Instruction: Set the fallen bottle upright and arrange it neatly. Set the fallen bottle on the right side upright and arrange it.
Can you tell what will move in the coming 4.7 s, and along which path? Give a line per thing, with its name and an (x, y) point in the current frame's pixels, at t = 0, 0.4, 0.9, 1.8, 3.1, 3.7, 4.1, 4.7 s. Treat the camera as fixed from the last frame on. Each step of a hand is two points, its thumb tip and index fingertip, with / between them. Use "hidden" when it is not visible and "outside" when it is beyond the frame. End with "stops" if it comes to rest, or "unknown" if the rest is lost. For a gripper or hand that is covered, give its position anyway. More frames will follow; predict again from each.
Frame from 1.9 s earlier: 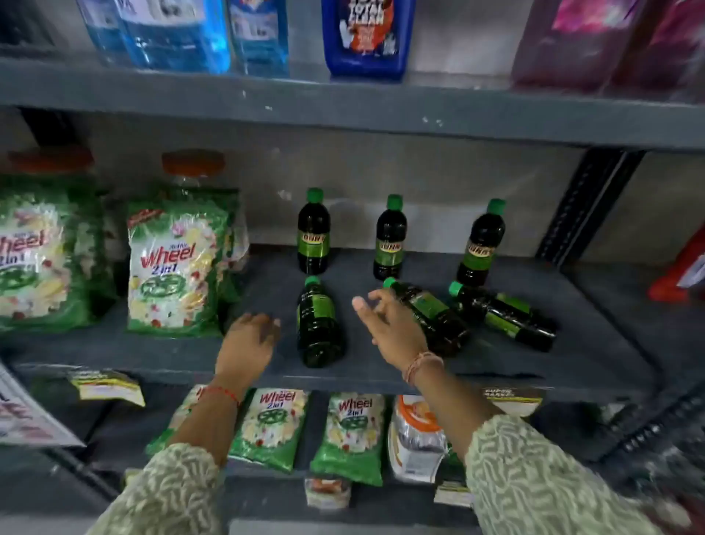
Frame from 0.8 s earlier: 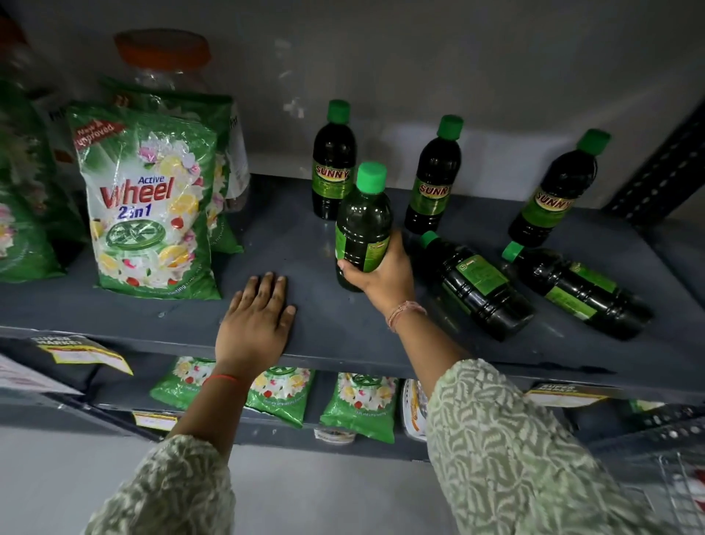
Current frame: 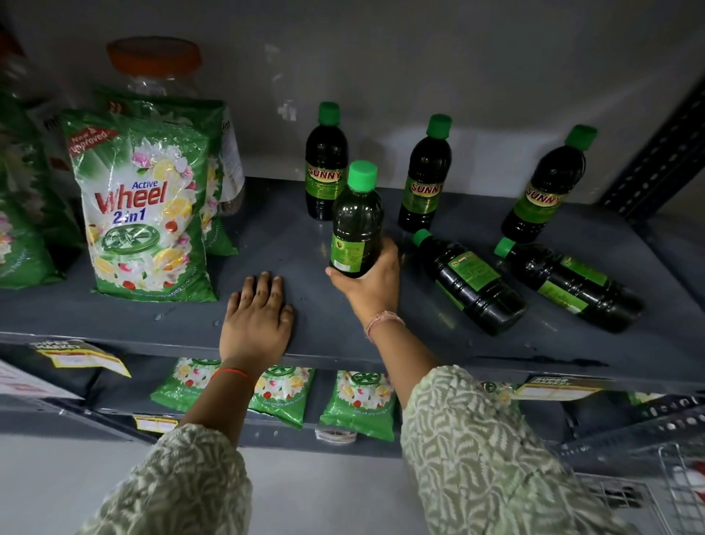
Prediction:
dark Sunny bottle with green cap: (356, 224) (357, 226) (360, 228) (371, 286) stops
dark Sunny bottle with green cap: (470, 282) (470, 282) (470, 282) (470, 282) (457, 233) (445, 231) (443, 237) (443, 265)
left hand: (287, 301)/(276, 272) (285, 302)/(275, 272) (286, 302)/(275, 272) (288, 301)/(278, 273) (305, 301)/(296, 271) stops
right hand: (326, 270)/(370, 241) (335, 279)/(370, 255) (340, 283)/(371, 253) (361, 348)/(382, 305) (409, 265)/(483, 243) (420, 284)/(453, 266) (411, 292)/(467, 250) (431, 325)/(446, 290)

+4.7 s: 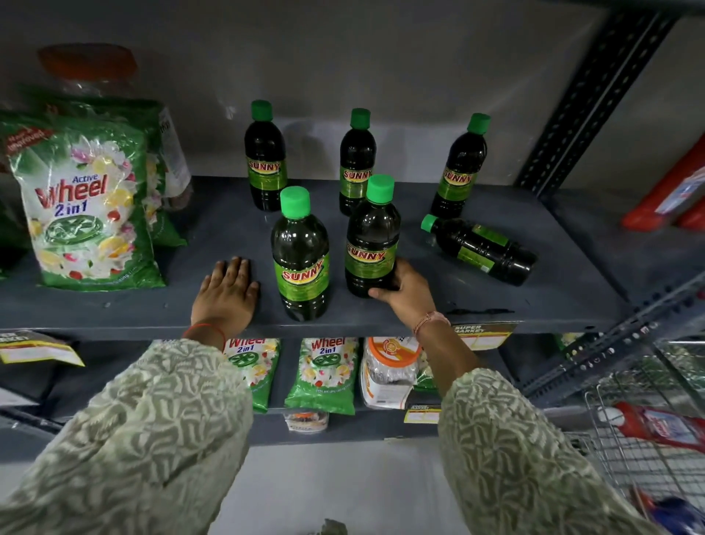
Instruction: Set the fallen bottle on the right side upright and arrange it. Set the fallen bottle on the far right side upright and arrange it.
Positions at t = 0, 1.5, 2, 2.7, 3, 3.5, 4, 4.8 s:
dark Sunny bottle with green cap: (372, 239) (369, 259) stops
dark Sunny bottle with green cap: (483, 249) (468, 214) (449, 210) (439, 217) (438, 213) (436, 218) (437, 216) (447, 258)
right hand: (366, 293)/(379, 262) (438, 236)/(477, 229) (412, 245)/(468, 222) (428, 261)/(440, 241) (410, 264)/(449, 232) (425, 268)/(435, 238) (409, 284)/(477, 239) (416, 307)/(445, 295)

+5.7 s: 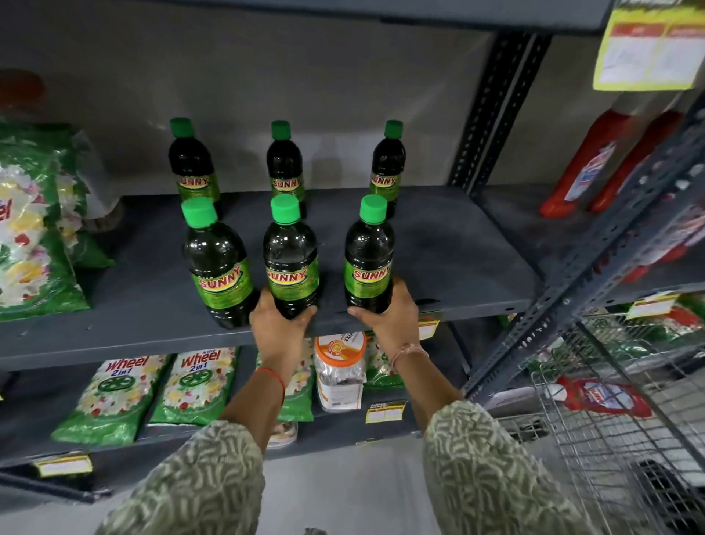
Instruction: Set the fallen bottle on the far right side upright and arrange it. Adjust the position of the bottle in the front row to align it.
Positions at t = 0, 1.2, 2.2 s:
dark Sunny bottle with green cap: (218, 267) (220, 265) (169, 272)
dark Sunny bottle with green cap: (291, 260) (324, 255) (310, 260)
dark Sunny bottle with green cap: (369, 257) (433, 253) (433, 253)
left hand: (314, 307)/(285, 291) (260, 312)/(215, 287) (208, 326)/(173, 296)
right hand: (349, 308)/(376, 283) (312, 315)/(340, 271) (297, 320)/(324, 287)

